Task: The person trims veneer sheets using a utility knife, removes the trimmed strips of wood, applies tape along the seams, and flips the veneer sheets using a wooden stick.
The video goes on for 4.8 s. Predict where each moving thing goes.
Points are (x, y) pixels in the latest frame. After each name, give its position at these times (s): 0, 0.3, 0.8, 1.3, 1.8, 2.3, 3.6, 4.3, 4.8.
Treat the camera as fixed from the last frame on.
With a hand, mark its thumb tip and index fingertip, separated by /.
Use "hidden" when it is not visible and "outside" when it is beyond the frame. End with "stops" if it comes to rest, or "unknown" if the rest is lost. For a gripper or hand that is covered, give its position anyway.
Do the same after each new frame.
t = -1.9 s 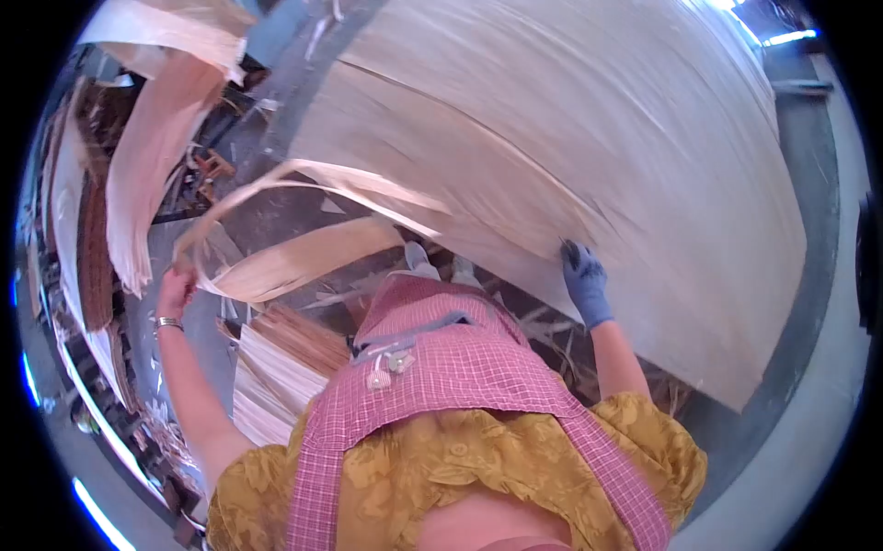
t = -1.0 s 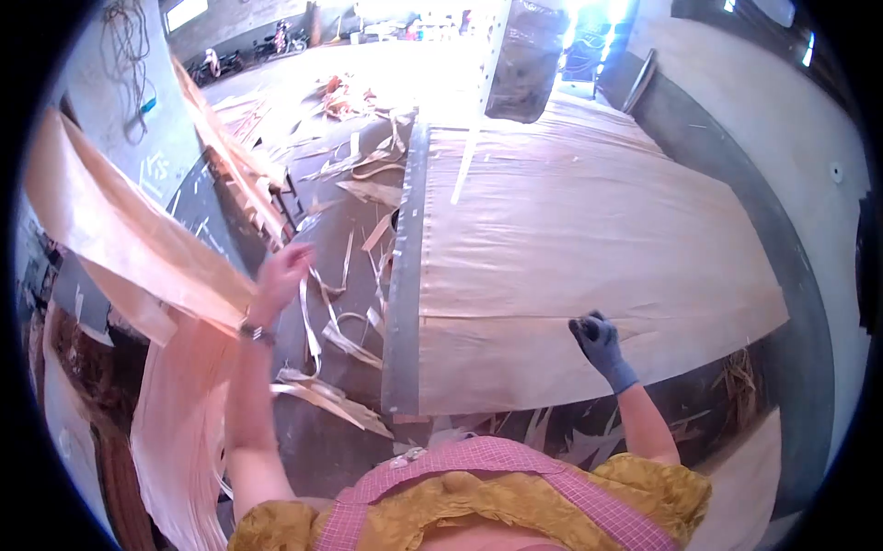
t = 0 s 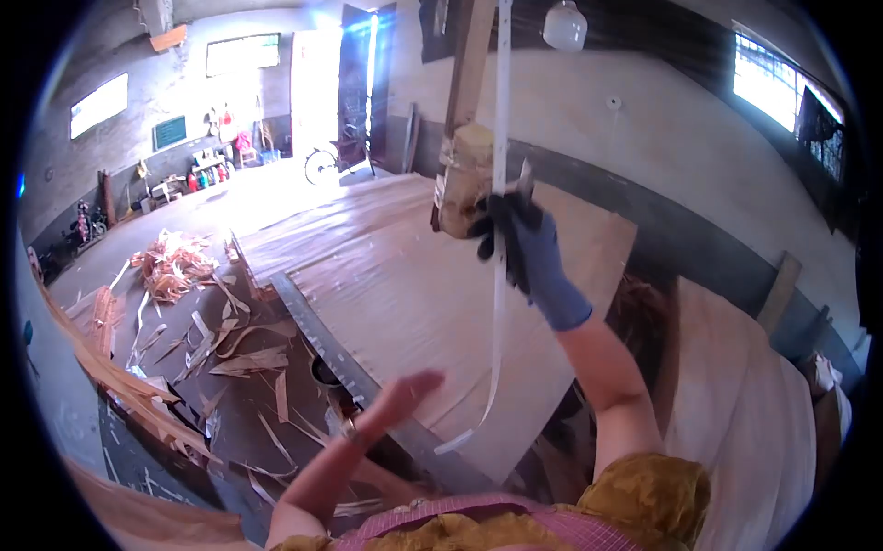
utility knife: (524, 186) (482, 351) (472, 382) (350, 399) (328, 395) (332, 393) (483, 543) (494, 464) (500, 455)
white tape strip: (498, 324) (487, 447) (444, 452) (398, 436) hidden hidden (401, 480) (468, 455) (486, 461)
left hand: (433, 391)/(441, 381) (470, 316)/(490, 321) (442, 368)/(445, 384) (336, 386)/(332, 389) (325, 371)/(321, 371) (319, 366)/(317, 366) (349, 412)/(340, 406) (456, 432)/(449, 421) (442, 424)/(432, 425)
right hand: (495, 198)/(484, 204) (477, 356)/(472, 350) (454, 391)/(461, 370) (340, 404)/(346, 400) (322, 395)/(327, 393) (337, 386)/(342, 388) (475, 542)/(471, 546) (494, 466)/(492, 462) (504, 459)/(500, 452)

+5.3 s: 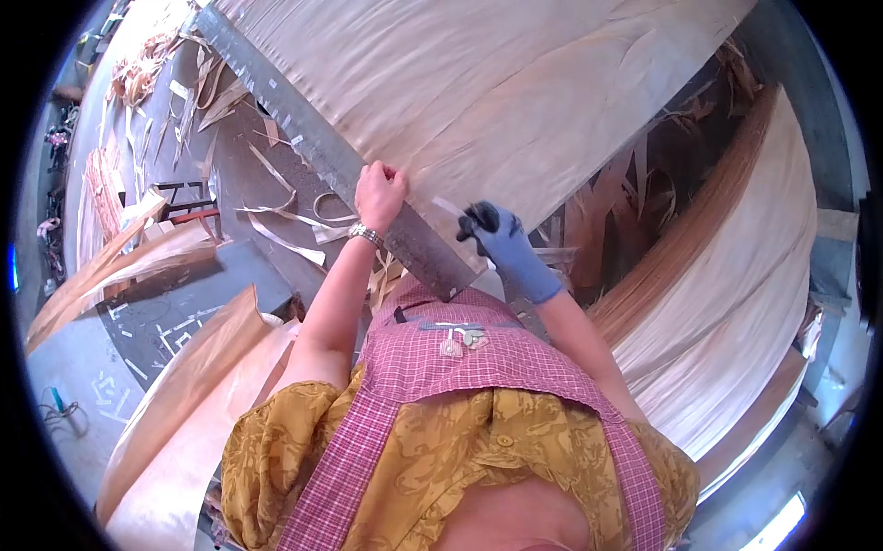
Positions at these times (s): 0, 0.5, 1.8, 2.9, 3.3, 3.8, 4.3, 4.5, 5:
utility knife: (473, 215) (431, 167) (639, 130) (675, 63) (667, 42) (652, 54) (641, 25) (626, 15) (633, 16)
white tape strip: (450, 208) (471, 245) (617, 183) (675, 88) (685, 76) (644, 55) (670, 67) (665, 66) (659, 55)
left hand: (402, 174)/(389, 178) (405, 184)/(407, 163) (615, 104)/(605, 91) (654, 89)/(656, 73) (660, 49)/(662, 32) (635, 50)/(634, 30) (630, 66)/(626, 45) (618, 31)/(618, 12) (607, 38)/(603, 19)
right hand: (464, 220)/(467, 222) (417, 174)/(419, 179) (629, 134)/(621, 136) (671, 65)/(669, 67) (666, 45)/(669, 51) (653, 57)/(651, 64) (641, 30)/(636, 34) (621, 19)/(619, 26) (631, 21)/(628, 27)

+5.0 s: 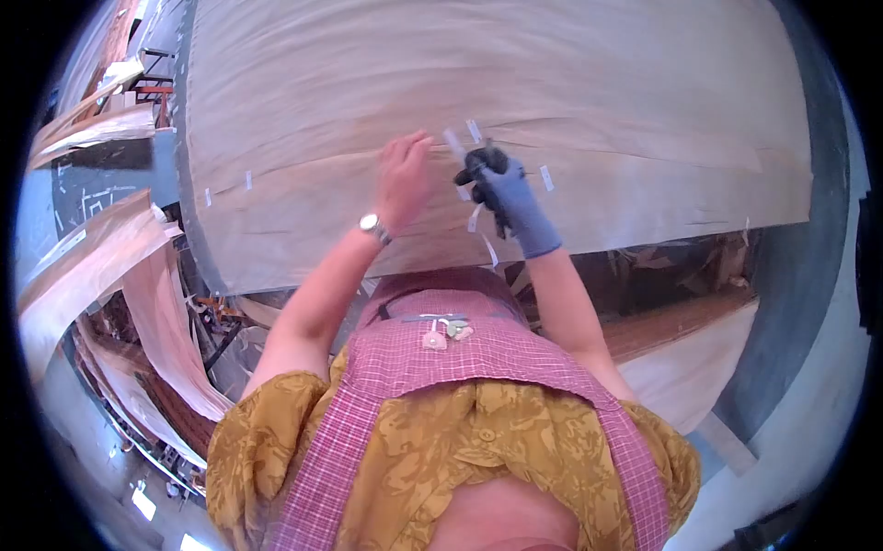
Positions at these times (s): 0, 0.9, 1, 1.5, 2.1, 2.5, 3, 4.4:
utility knife: (490, 149) (434, 150) (434, 146) (571, 158) (634, 157) (672, 177) (706, 156) (763, 175)
white tape strip: (476, 218) (464, 235) (465, 235) (545, 225) (609, 220) (647, 241) (703, 197) (762, 210)
left hand: (423, 164)/(435, 138) (391, 180)/(407, 147) (393, 180)/(408, 148) (407, 173)/(421, 143) (607, 146)/(627, 132) (659, 184)/(676, 169) (694, 145)/(710, 134) (761, 188)/(766, 176)
right hand: (472, 157)/(468, 161) (419, 156)/(419, 165) (418, 156)/(420, 167) (564, 161)/(561, 158) (630, 160)/(629, 162) (672, 177)/(670, 179) (701, 156)/(698, 162) (761, 179)/(759, 180)

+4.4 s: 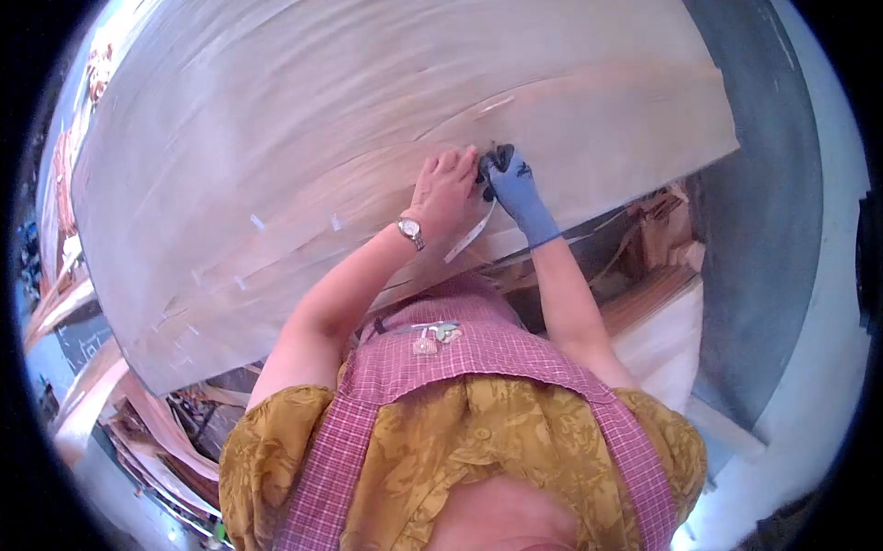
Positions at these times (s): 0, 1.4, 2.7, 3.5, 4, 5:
utility knife: (494, 150) (573, 91) (690, 75) (717, 56) (693, 39) (685, 38)
white tape strip: (472, 231) (568, 145) (676, 66) (662, 68) stops
left hand: (467, 187)/(474, 158) (468, 125)/(479, 100) (673, 80)/(682, 62) (701, 91)/(702, 74) (617, 36)/(600, 13) (511, 125)/(470, 135)
right hand: (485, 164)/(494, 162) (556, 96)/(557, 106) (684, 75)/(682, 80) (716, 58)/(720, 55) (693, 37)/(695, 32) (683, 38)/(684, 34)

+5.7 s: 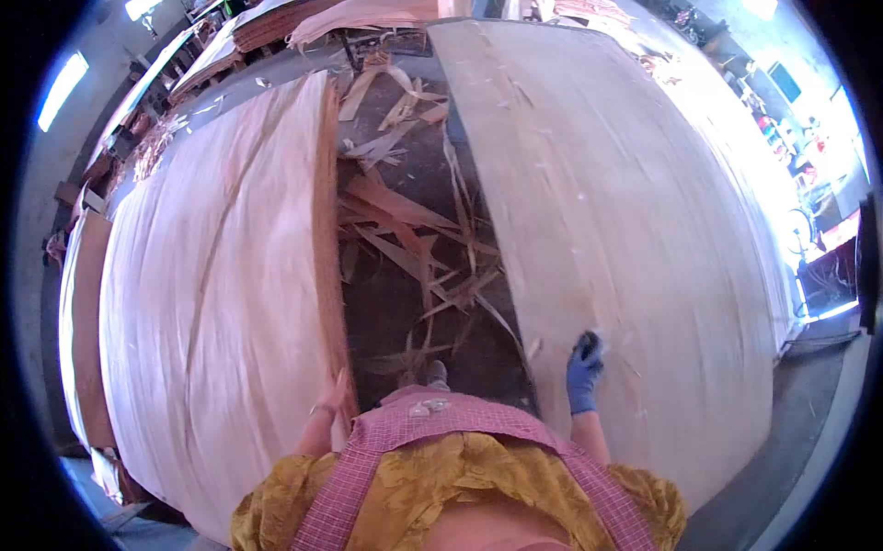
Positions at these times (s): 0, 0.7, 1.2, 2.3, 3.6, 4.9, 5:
large veneer sheet: (628, 220) (628, 220) (628, 220) (628, 220) (628, 220) (551, 27) (541, 23)
long thin wooden stick: (228, 209) (228, 209) (228, 209) (284, 91) (529, 24) (561, 41) (526, 35)
utility knife: (588, 342) (411, 84) (360, 52) (311, 66) (488, 19) (500, 28) (500, 26)
left hand: (340, 375)/(324, 368) outside (314, 44)/(307, 44) (379, 32)/(381, 35) (538, 15)/(548, 15) (548, 27)/(554, 30) (530, 23)/(535, 27)
right hand: (584, 344)/(587, 340) (410, 87)/(411, 83) (359, 52)/(359, 52) (315, 65)/(311, 68) (495, 20)/(491, 22) (501, 26)/(496, 29) (502, 24)/(497, 28)

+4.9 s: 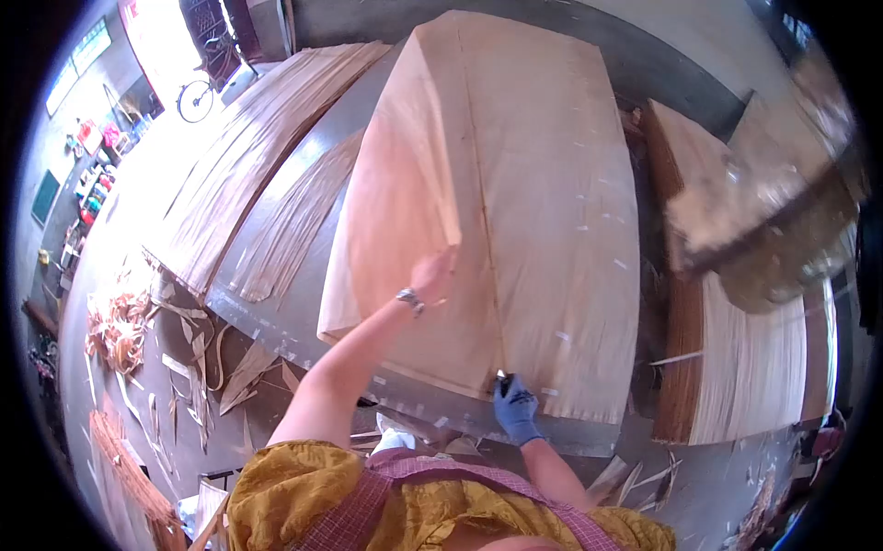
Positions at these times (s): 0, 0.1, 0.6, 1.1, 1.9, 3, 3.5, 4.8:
large veneer sheet: (497, 220) (514, 225) (516, 249) (516, 244) (608, 283) (758, 327) (776, 333) (739, 342)
long thin wooden stick: (483, 207) (504, 289) hidden hidden hidden hidden hidden hidden
utility knife: (502, 379) (502, 380) (518, 395) (493, 365) (683, 405) (804, 412) (804, 398) (768, 417)
left hand: (450, 274)/(452, 252) (500, 284)/(502, 265) (606, 324)/(603, 303) (486, 356)/(489, 344) (607, 426)/(604, 419) (709, 393)/(705, 392) (742, 390)/(735, 391) (707, 418)/(702, 415)
right hand: (497, 382)/(508, 381) (498, 381)/(507, 381) (510, 401)/(517, 389) (486, 364)/(510, 346) (676, 401)/(672, 409) (803, 412)/(802, 408) (804, 399)/(803, 395) (769, 415)/(770, 412)

